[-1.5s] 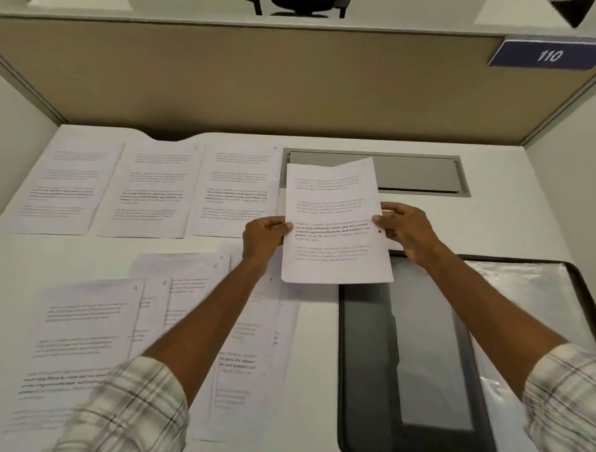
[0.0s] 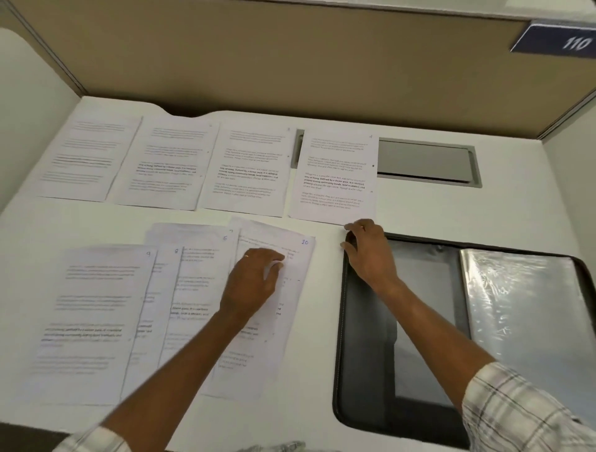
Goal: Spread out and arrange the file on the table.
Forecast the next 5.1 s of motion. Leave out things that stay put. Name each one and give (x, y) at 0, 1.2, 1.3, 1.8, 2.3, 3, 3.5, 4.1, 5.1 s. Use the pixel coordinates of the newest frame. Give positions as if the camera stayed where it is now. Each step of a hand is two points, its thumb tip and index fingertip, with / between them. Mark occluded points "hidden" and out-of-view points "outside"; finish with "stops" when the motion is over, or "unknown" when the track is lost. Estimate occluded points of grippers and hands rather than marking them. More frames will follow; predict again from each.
printed sheet numbered 5: (256, 326) (248, 323) (246, 320) (240, 319) (254, 323) (285, 309) (394, 238) (428, 187) (420, 186)
left hand: (277, 268)/(280, 260) (208, 314)/(207, 291) (206, 314)/(206, 290) (219, 321)/(233, 299) (214, 323)/(224, 298) (229, 298)/(229, 276) (340, 223)/(337, 218) (392, 187)/(384, 172) (393, 230)/(381, 210)
right hand: (346, 244)/(350, 231) (259, 305)/(277, 282) (260, 301)/(282, 276) (248, 310)/(265, 301) (273, 301)/(280, 296) (329, 288)/(334, 275) (441, 242)/(443, 229) (469, 189)/(467, 178) (405, 235)/(404, 219)

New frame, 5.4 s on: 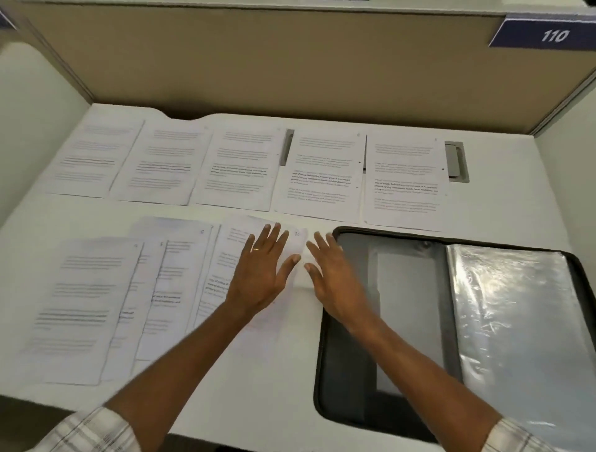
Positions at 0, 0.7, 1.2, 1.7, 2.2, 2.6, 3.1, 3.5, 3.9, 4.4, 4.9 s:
printed sheet numbered 6: (172, 289) (172, 289) (172, 289) (180, 293) (183, 289) (176, 287) (206, 270) (262, 271) (386, 249) (489, 203) (490, 184)
printed sheet numbered 9: (82, 308) (82, 308) (86, 308) (83, 309) (83, 306) (71, 309) (60, 312) stops
left hand: (291, 258)/(280, 230) (136, 307)/(145, 283) (122, 311)/(125, 284) (133, 309)/(151, 294) (134, 322)/(156, 299) (142, 320)/(152, 296) (132, 296)/(143, 278) (195, 275)/(194, 254) (337, 252)/(334, 241) (454, 203)/(447, 197) (465, 190)/(459, 171)
right hand: (305, 264)/(308, 241) (175, 299)/(184, 284) (150, 299)/(160, 283) (171, 290)/(200, 276) (174, 290)/(199, 276) (177, 285)/(184, 281) (224, 269)/(231, 263) (292, 275)/(298, 269) (440, 268)/(436, 247) (557, 203)/(559, 189) (552, 193)/(544, 181)

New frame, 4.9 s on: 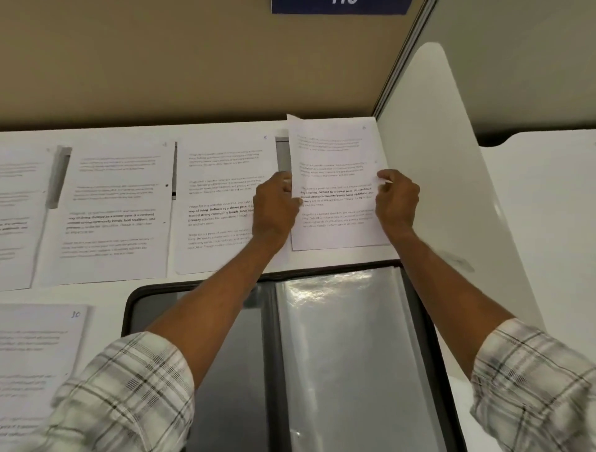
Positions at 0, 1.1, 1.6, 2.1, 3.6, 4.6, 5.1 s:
left hand: (300, 203)/(292, 180) (303, 223)/(300, 200) (97, 387)/(96, 342) outside outside outside outside
right hand: (391, 191)/(383, 176) (331, 216)/(345, 196) (121, 399)/(138, 345) outside (4, 426)/(17, 412) (25, 420)/(48, 394) outside

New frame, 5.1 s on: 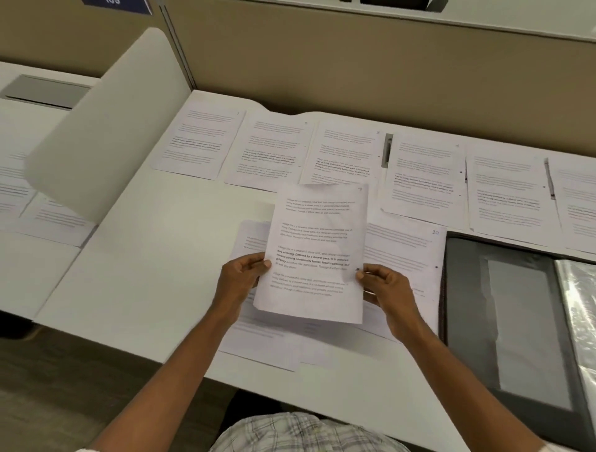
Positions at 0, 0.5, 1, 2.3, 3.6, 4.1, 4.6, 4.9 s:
printed sheet numbered 7: (314, 253) (181, 236) (145, 231) (136, 228) stops
printed sheet numbered 8: (315, 345) (315, 345) (315, 345) (315, 345) (256, 280) (250, 263) (233, 254) (213, 251)
printed sheet numbered 9: (256, 322) (256, 322) (256, 322) (259, 292) (331, 276) (355, 280) (350, 280) (346, 278)
left hand: (264, 263)/(263, 255) (137, 241)/(139, 233) (105, 241)/(100, 225) (221, 304)/(231, 269) (260, 299)/(259, 272) (232, 289)/(232, 259) (237, 287)/(236, 258) (219, 283)/(218, 254)
right hand: (354, 275)/(353, 269) (212, 256)/(218, 250) (167, 259)/(190, 232) (302, 290)/(319, 279) (368, 281)/(371, 274) (395, 283)/(401, 273) (326, 296)/(338, 273) (325, 296)/(342, 274)

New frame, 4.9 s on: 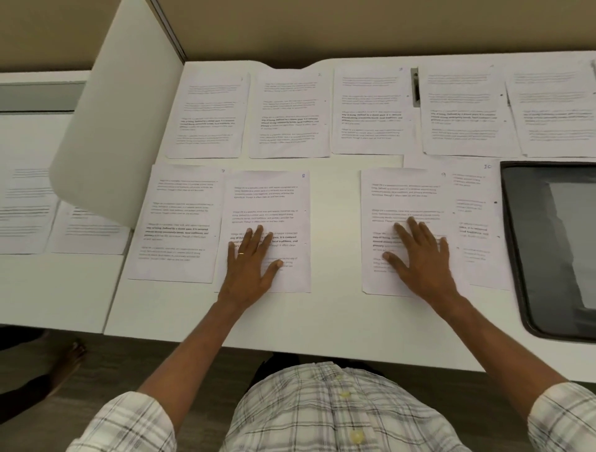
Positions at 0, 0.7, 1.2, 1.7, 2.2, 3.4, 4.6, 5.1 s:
printed sheet numbered 9: (407, 231) (389, 234) (350, 232) (348, 234) (347, 233) (345, 229) (387, 226) (387, 226)
printed sheet numbered 10: (473, 221) (473, 221) (473, 221) (444, 230) (448, 231) (460, 228) stops
left hand: (277, 262)/(267, 233) (275, 259)/(268, 231) (294, 260)/(291, 233) (350, 282)/(343, 244) (347, 280)/(340, 244) (280, 257)/(273, 237) (218, 196)/(212, 170) (182, 140)/(172, 126)
right hand: (388, 254)/(400, 228) (365, 258)/(381, 230) (369, 233)/(375, 213) (428, 262)/(440, 236) (432, 260)/(443, 236) (366, 281)/(370, 249) (245, 207)/(259, 174) (228, 144)/(242, 130)

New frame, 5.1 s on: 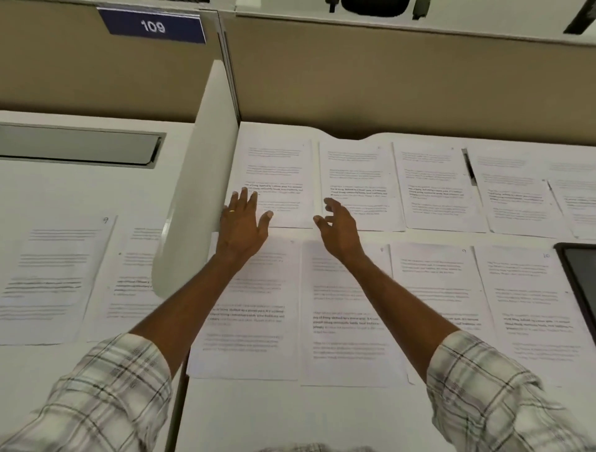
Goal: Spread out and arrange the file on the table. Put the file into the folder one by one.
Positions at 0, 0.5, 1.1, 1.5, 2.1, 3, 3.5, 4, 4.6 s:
printed sheet numbered 1: (275, 182) (274, 180) (270, 169) (288, 171) (365, 231) outside outside outside outside
left hand: (266, 213)/(249, 194) (251, 210)/(237, 188) (252, 207)/(233, 182) (251, 196)/(244, 186) (319, 251)/(313, 239) outside outside outside outside
right hand: (316, 219)/(325, 203) (296, 200)/(315, 188) (301, 191)/(304, 189) (321, 197)/(324, 193) (409, 270)/(404, 264) outside outside outside outside

